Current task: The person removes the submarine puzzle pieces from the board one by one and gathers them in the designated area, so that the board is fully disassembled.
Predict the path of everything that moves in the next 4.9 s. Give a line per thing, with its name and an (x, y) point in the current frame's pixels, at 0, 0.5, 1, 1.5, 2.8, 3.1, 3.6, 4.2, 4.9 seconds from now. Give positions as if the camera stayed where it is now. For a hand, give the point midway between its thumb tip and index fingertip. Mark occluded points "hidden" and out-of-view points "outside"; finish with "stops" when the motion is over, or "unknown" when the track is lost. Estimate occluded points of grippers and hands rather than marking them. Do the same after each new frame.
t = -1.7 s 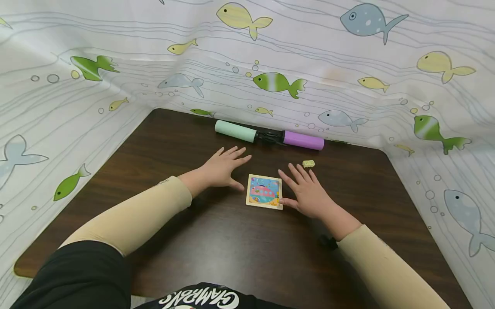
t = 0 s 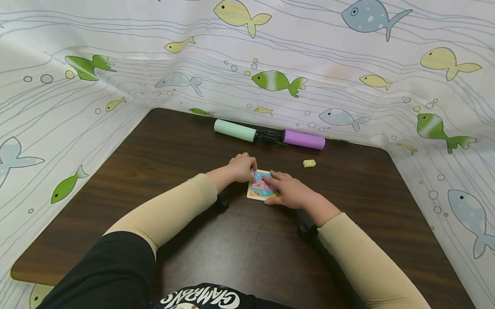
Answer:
blue and purple corner puzzle piece: (256, 176) (257, 176) (258, 175) (258, 175) (200, 156) (195, 157) stops
left hand: (252, 177) (252, 177) (252, 176) (253, 171) (193, 150) (188, 152) (209, 152) (257, 175) (257, 177)

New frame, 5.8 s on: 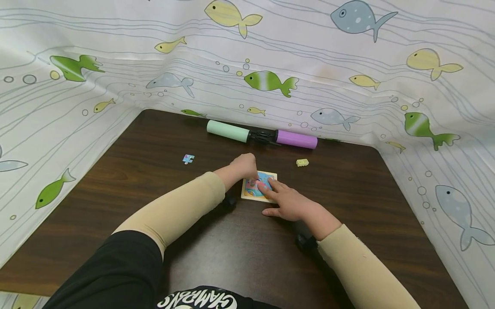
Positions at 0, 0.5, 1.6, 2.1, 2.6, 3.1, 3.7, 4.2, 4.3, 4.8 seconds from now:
blue edge puzzle piece: (261, 176) (260, 174) (213, 162) stops
left hand: (252, 176) (252, 172) (202, 158) (200, 157) (236, 164) (260, 181) stops

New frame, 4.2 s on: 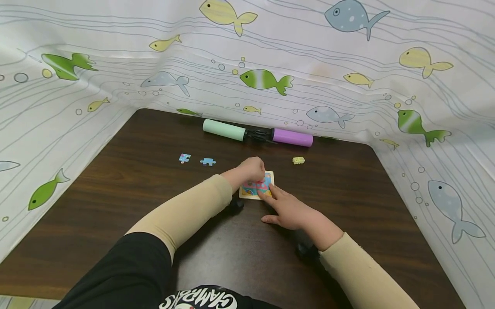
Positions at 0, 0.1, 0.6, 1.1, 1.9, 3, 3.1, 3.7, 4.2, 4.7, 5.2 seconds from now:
light blue corner puzzle piece: (267, 178) (267, 178) (268, 178) (268, 178) (267, 178) (246, 165) (240, 162) (229, 165) hidden hidden hidden
left hand: (259, 179) (260, 179) (259, 178) (260, 178) (261, 179) (241, 160) (234, 157) (222, 160) (239, 171) (241, 182) (240, 183)

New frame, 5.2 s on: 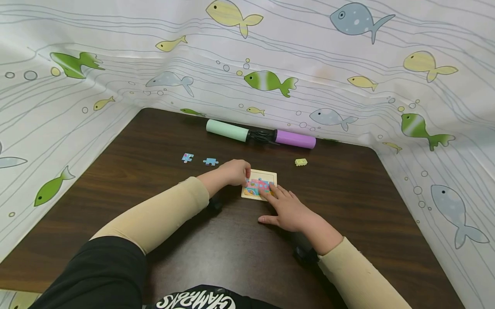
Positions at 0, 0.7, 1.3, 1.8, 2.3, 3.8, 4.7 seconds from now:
pink and yellow edge puzzle piece: (251, 183) (252, 183) (252, 182) (252, 182) (252, 181) (243, 167) (183, 174)
left hand: (243, 183) (243, 183) (244, 182) (244, 180) (245, 179) (235, 164) (175, 170)

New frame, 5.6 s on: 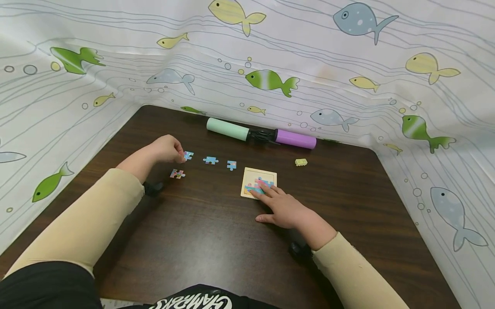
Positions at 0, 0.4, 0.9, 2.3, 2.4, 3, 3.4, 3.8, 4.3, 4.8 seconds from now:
pink cross-shaped puzzle piece: (258, 181) (258, 181) (258, 181) (261, 182) (261, 181) (234, 172) (211, 173) (204, 177) stops
left hand: (177, 161) (219, 165) (251, 179) (255, 180) (255, 178) (227, 167) (202, 167) (194, 173) (196, 172) (224, 171)

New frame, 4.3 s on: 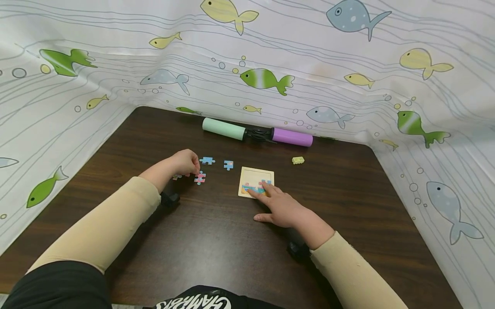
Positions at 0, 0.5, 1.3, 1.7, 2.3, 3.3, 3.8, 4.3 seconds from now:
pink and blue edge puzzle piece: (267, 182) (267, 182) (267, 182) (267, 182) (266, 184) (266, 183) (265, 178) (238, 173)
left hand: (192, 172) (220, 171) (259, 184) (259, 185) (259, 185) (260, 180) (259, 174) (230, 171)

